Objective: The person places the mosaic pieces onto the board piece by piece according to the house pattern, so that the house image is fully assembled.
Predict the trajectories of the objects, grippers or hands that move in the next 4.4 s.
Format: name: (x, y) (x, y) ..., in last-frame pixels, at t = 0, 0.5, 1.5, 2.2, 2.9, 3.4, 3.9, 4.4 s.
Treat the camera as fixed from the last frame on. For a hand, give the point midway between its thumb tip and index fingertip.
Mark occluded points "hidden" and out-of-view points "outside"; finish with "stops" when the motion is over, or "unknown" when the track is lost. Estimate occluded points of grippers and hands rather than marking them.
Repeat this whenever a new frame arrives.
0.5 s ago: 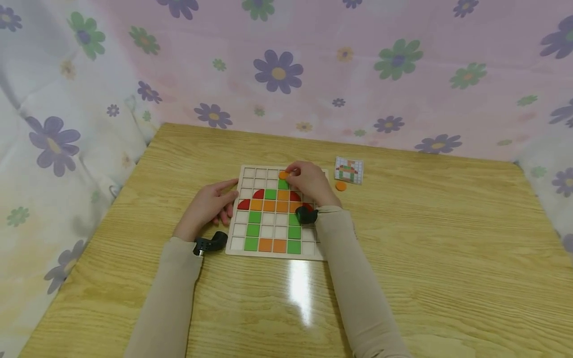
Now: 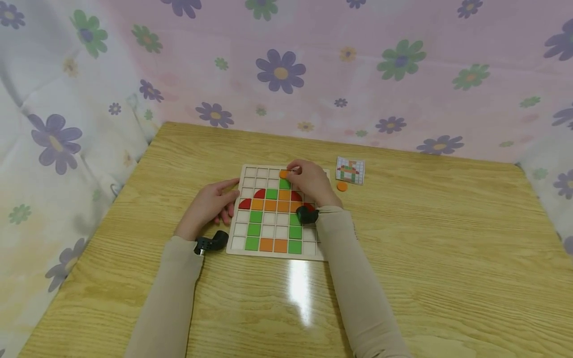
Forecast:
right hand: (291, 174) (289, 174) (299, 170) (325, 178) (346, 182) (349, 186) (346, 189) (345, 189)

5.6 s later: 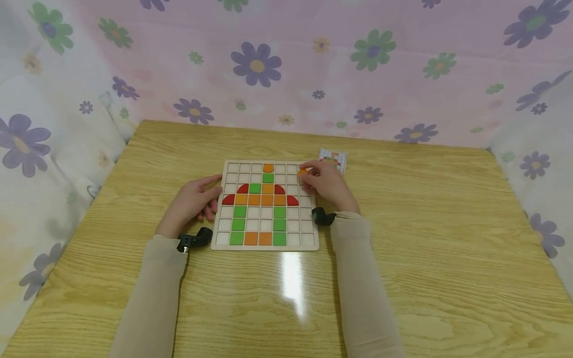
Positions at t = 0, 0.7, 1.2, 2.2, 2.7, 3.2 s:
orange round mosaic piece: (303, 172) (295, 169) (286, 165) (279, 167) stops
right hand: (306, 172) (298, 170) (288, 167) (281, 167) stops

